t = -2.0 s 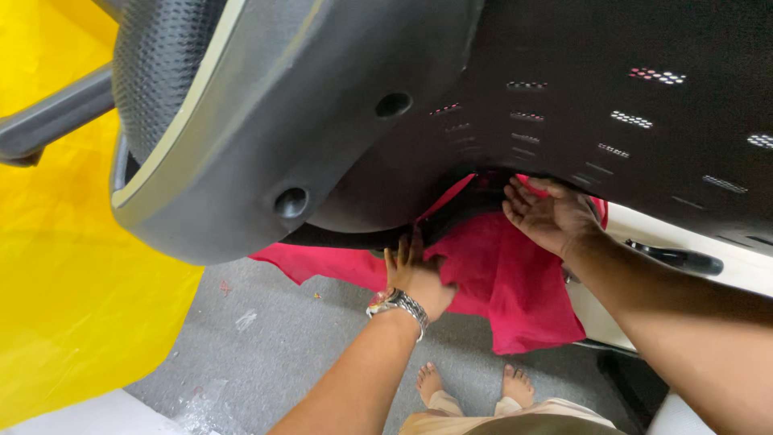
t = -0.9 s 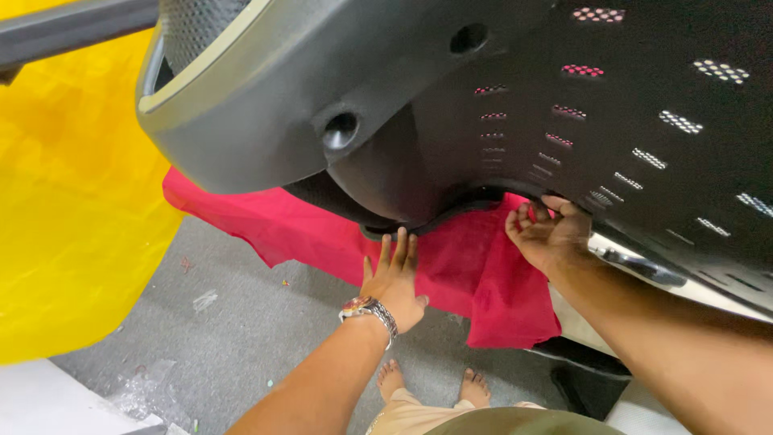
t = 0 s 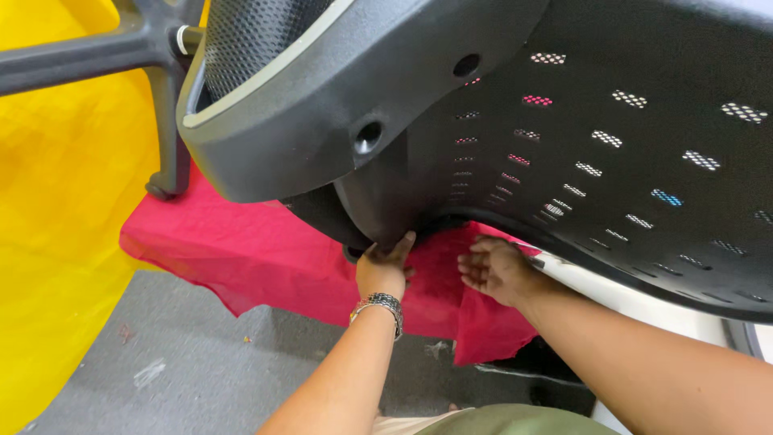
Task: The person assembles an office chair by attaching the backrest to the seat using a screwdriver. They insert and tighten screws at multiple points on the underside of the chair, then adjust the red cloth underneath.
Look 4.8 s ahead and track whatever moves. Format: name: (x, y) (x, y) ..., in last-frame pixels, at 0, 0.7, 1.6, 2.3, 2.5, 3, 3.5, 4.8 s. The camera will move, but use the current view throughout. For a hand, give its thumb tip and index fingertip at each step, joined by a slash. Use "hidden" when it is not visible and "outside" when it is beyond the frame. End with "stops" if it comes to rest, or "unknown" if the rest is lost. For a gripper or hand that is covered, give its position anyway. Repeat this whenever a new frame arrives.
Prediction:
black perforated chair backrest: (592, 151) (626, 164) (587, 157) (588, 156) (595, 161) (604, 170) (606, 152) (727, 216)
black office chair seat with armrests and wheeled base: (266, 48) (350, 63) (287, 41) (266, 62) (272, 63) (312, 63) (328, 46) (281, 19)
left hand: (412, 232)/(401, 243) (432, 256)/(414, 238) (409, 248)/(391, 256) (412, 248)/(398, 238) (414, 252)/(397, 238) (397, 261)/(392, 245) (394, 268)/(382, 237) (460, 20)/(342, 18)
right hand: (476, 244)/(472, 242) (416, 284)/(427, 241) (499, 222)/(494, 218) (500, 217)/(495, 212) (502, 220)/(498, 215) (489, 235)/(485, 235) (435, 187)/(427, 187) (356, 115)/(365, 142)

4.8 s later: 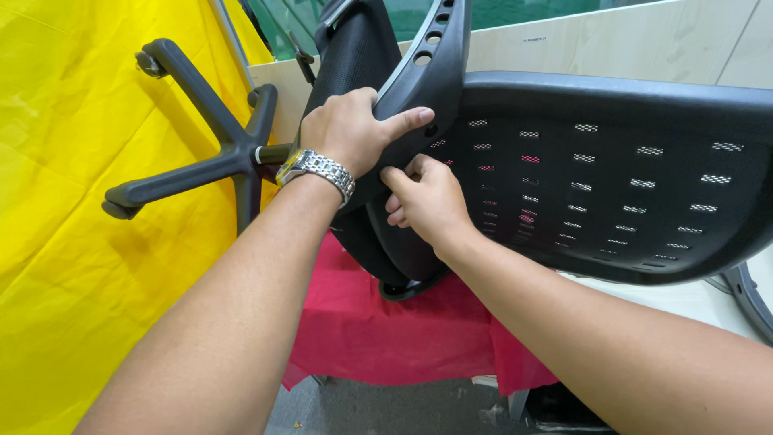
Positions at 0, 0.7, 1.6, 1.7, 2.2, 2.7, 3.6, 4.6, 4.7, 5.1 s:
black perforated chair backrest: (580, 179) (580, 179) (580, 179) (580, 179) (580, 179) (580, 179) (547, 177) (530, 178) stops
black office chair seat with armrests and wheeled base: (344, 133) (343, 135) (340, 129) (340, 132) (334, 128) (334, 135) (327, 135) (329, 148) stops
left hand: (429, 117)/(372, 126) (430, 119)/(375, 125) (431, 108)/(378, 125) (428, 108)/(378, 126) (426, 109)/(374, 125) (433, 123)/(381, 130) (434, 113)/(393, 122) (440, 132)/(390, 105) stops
right hand: (386, 171)/(393, 187) (388, 176)/(396, 192) (387, 175)/(396, 185) (387, 171)/(396, 187) (386, 171)/(386, 203) (389, 183)/(405, 195) (353, 210)/(425, 154) (349, 193)/(419, 158) (347, 194)/(417, 157) (350, 196)/(427, 160)

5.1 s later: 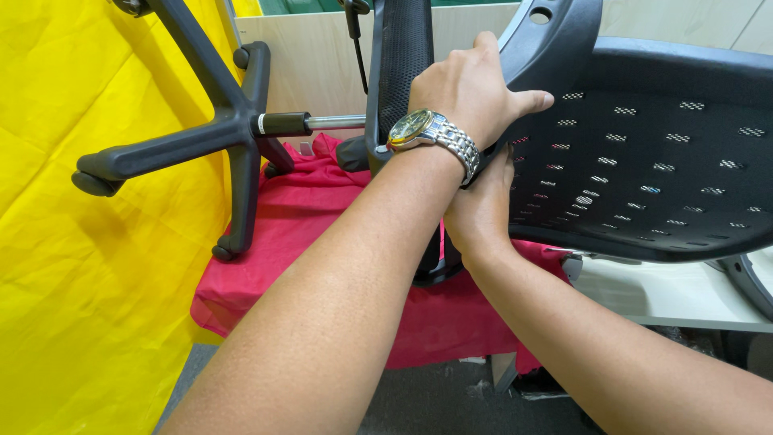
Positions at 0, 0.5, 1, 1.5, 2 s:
left hand: (549, 100)/(484, 62) (549, 98)/(486, 78) (552, 94)/(487, 73) (546, 95)/(480, 79) (549, 86)/(476, 68)
right hand: (421, 170)/(505, 135) (502, 167)/(496, 141) (485, 197)/(469, 205) (507, 126)/(465, 156) (508, 127)/(424, 151)

